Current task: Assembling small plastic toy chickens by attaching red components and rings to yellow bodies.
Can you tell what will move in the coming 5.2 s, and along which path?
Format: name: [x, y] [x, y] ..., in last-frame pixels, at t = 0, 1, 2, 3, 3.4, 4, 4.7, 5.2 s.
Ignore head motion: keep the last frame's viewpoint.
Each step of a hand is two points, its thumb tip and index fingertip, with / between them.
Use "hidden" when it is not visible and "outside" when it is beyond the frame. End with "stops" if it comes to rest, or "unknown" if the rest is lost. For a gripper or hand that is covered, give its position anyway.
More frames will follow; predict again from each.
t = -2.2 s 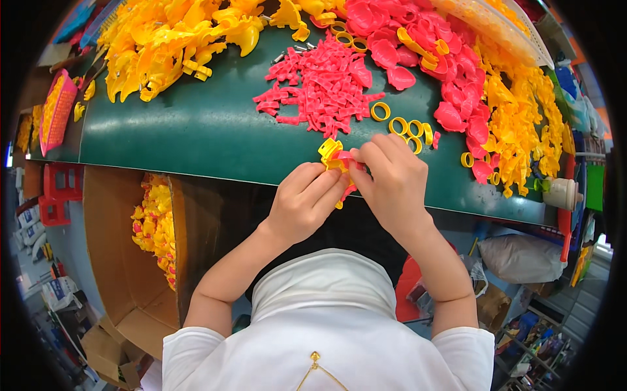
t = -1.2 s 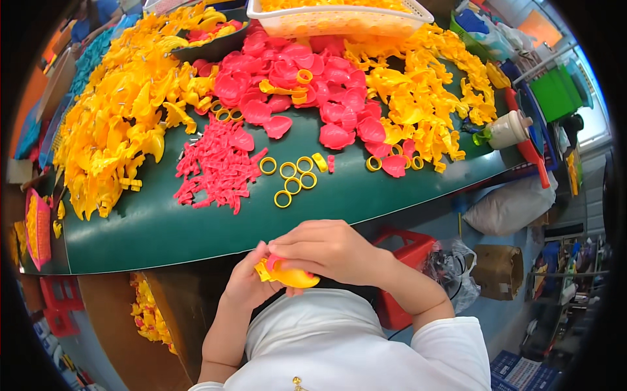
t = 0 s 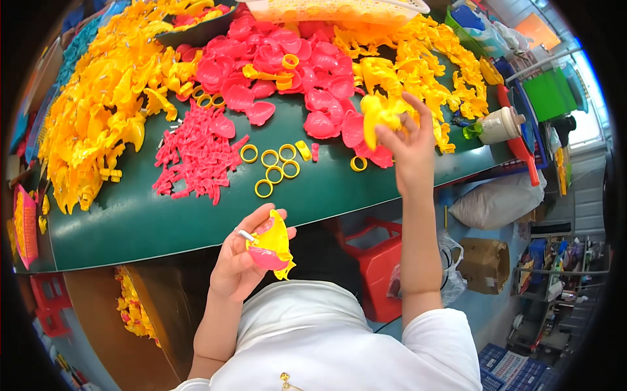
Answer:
yellow toy body half with metal pin: [273, 242] [264, 235] [266, 244] [257, 246] [279, 180] [237, 228] [285, 182] [260, 182]
red oval shell: [265, 258] [275, 256] hidden hidden hidden [261, 233] hidden hidden
yellow toy body half: [382, 115] [305, 218] [283, 242] [258, 236] hidden hidden hidden hidden
left hand: [246, 257]/[267, 205] [264, 264]/[256, 201] [282, 275]/[262, 215] [276, 259]/[258, 242] [255, 233]/[246, 210] [222, 237]/[234, 208] [244, 227]/[226, 194] [230, 219]/[229, 202]
right hand: [373, 133]/[384, 107] [302, 247]/[297, 192] [281, 268]/[275, 221] [271, 272]/[268, 236] [279, 206]/[283, 153] [242, 253]/[238, 204] [281, 215]/[282, 166] [274, 210]/[259, 169]

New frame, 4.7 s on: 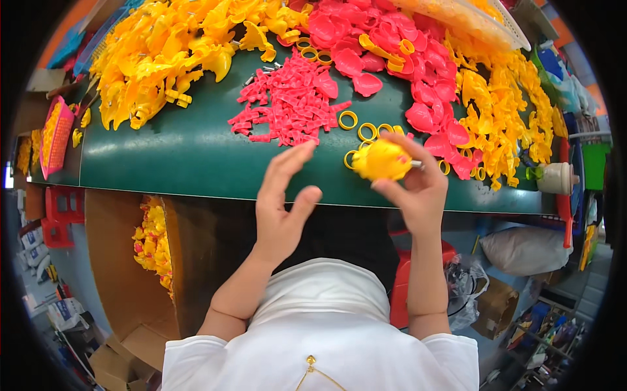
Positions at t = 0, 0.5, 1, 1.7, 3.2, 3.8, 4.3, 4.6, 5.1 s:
yellow toy body half with metal pin: [380, 160] [349, 153] [350, 159] hidden hidden hidden hidden hidden hidden
yellow toy body half: hidden hidden hidden hidden [318, 184] [327, 193] stops
small red plastic strip: hidden hidden hidden hidden [365, 175] [355, 183] [337, 190] stops
left hand: [324, 193]/[314, 153] [305, 180]/[310, 162] [316, 179]/[308, 144] [149, 201]/[141, 192] [312, 183]/[313, 163] [324, 214]/[327, 202] [324, 215]/[326, 205] [329, 215]/[328, 202] [322, 213]/[327, 202]
right hand: [365, 192]/[382, 144] [354, 185]/[352, 138] [340, 187]/[350, 144] [338, 88]/[340, 84] [369, 185]/[366, 163] [365, 192]/[367, 187] [346, 197]/[350, 193] [350, 195]/[352, 191] [344, 188]/[338, 175]

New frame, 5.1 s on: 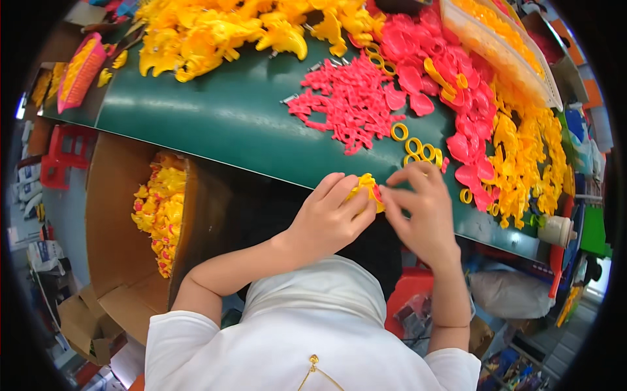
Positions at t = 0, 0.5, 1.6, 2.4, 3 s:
yellow toy body half: [366, 191] [346, 184] [345, 187] [344, 184] [347, 182]
small red plastic strip: [377, 194] [362, 192] [359, 197] [356, 209] [353, 209]
small metal pin: [289, 99] hidden [369, 183] [370, 196] [371, 205]
red oval shell: [421, 105] [421, 105] [421, 105] [360, 181] [357, 181]
left hand: [355, 212]/[364, 203] [349, 207]/[348, 192] [354, 219]/[351, 197] [344, 209]/[351, 199] [338, 205]/[349, 194]
right hand: [385, 194]/[382, 181] [319, 93]/[324, 84] [371, 191]/[374, 173] [362, 185]/[366, 176] [368, 197]/[364, 172]

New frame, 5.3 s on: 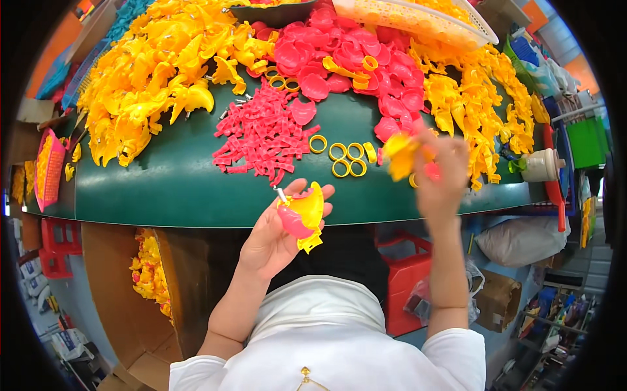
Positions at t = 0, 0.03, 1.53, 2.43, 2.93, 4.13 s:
yellow toy body half: [308, 212] [306, 213] [270, 223] [263, 218] [293, 226] [299, 227]
small red plastic strip: hidden hidden hidden [254, 206] [295, 218] [295, 217]
small metal pin: [281, 195] [279, 196] [241, 210] [246, 224] [289, 237] [319, 224]
red oval shell: [293, 223] [291, 224] [259, 238] [266, 238] [296, 248] hidden
yellow toy body half: [402, 155] [384, 169] [332, 225] [315, 192] [314, 222] hidden
left hand: [276, 214]/[303, 180] [275, 216]/[304, 181] [235, 237]/[274, 192] [259, 246]/[255, 183] [302, 261]/[290, 192] [302, 245]/[285, 196]
right hand: [422, 151]/[417, 137] [410, 161]/[403, 149] [338, 223]/[336, 218] [309, 209]/[319, 178] [311, 248]/[310, 204] [312, 252]/[307, 213]

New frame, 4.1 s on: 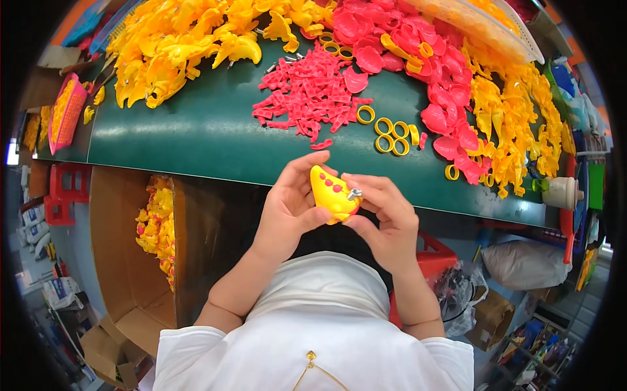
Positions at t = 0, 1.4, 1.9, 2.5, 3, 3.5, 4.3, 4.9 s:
yellow toy body half: [333, 195] [396, 134] [388, 133] [300, 176] hidden hidden hidden hidden
small red plastic strip: [330, 183] [400, 124] [388, 125] hidden hidden hidden hidden hidden
small metal pin: [355, 195] [421, 135] [408, 130] [325, 171] hidden hidden hidden hidden
yellow toy body half with metal pin: hidden hidden hidden hidden [286, 26] [306, 167] [340, 178] [354, 184]
small red plastic strip: [321, 145] [321, 145] [321, 145] [321, 145] [321, 145] [320, 143] [372, 164] [385, 182]
left hand: [334, 212]/[323, 161] [348, 178]/[354, 160] [353, 177]/[357, 164] [301, 185]/[301, 150] [173, 181]/[157, 161] [305, 194]/[305, 178] [330, 205]/[339, 190] [339, 204]/[356, 188]
right hand: [340, 223]/[344, 182] [391, 157]/[411, 118] [387, 158]/[396, 118] [309, 205]/[309, 155] [296, 31]/[310, 32] [337, 150]/[332, 136] [378, 175]/[380, 169] [387, 192]/[391, 186]

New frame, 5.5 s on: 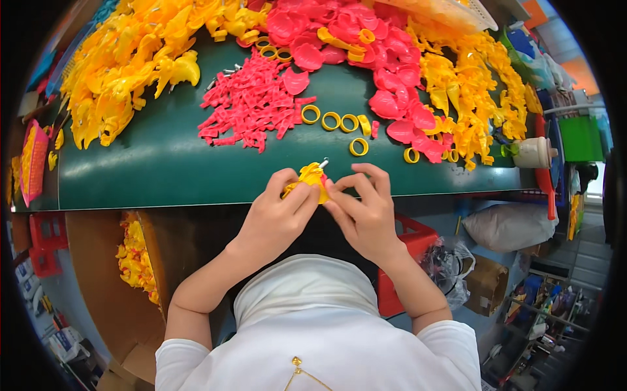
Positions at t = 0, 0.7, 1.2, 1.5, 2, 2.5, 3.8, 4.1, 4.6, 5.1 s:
yellow toy body half with metal pin: [312, 181] [307, 170] [306, 170] [301, 167] [304, 169] [303, 172] [322, 213] [278, 196] [272, 197] [286, 210]
small red plastic strip: [324, 181] [317, 190] [318, 189] [318, 191] [319, 192] [319, 193] hidden hidden [265, 187] [288, 198]
red oval shell: [384, 104] [383, 84] [325, 154] [307, 163] [311, 164] [309, 167] [303, 214] [265, 210] [279, 220] hidden
yellow toy body half: hidden hidden hidden hidden hidden hidden [452, 93] [336, 180] [318, 174] [304, 207]
left hand: [301, 205]/[315, 189] [313, 203]/[309, 182] [303, 198]/[308, 185] [303, 200]/[309, 185] [303, 201]/[310, 186] [303, 197]/[307, 189] [286, 199]/[319, 187] [237, 202]/[268, 169] [270, 228]/[261, 164] [295, 243]/[283, 173]
right hand: [332, 203]/[329, 188] [385, 83]/[386, 68] [330, 157]/[330, 137] [317, 164]/[323, 157] [319, 168]/[326, 161] [321, 177]/[322, 164] [444, 93]/[444, 86] [342, 162]/[335, 153] [312, 197]/[319, 161] [305, 228]/[300, 188]

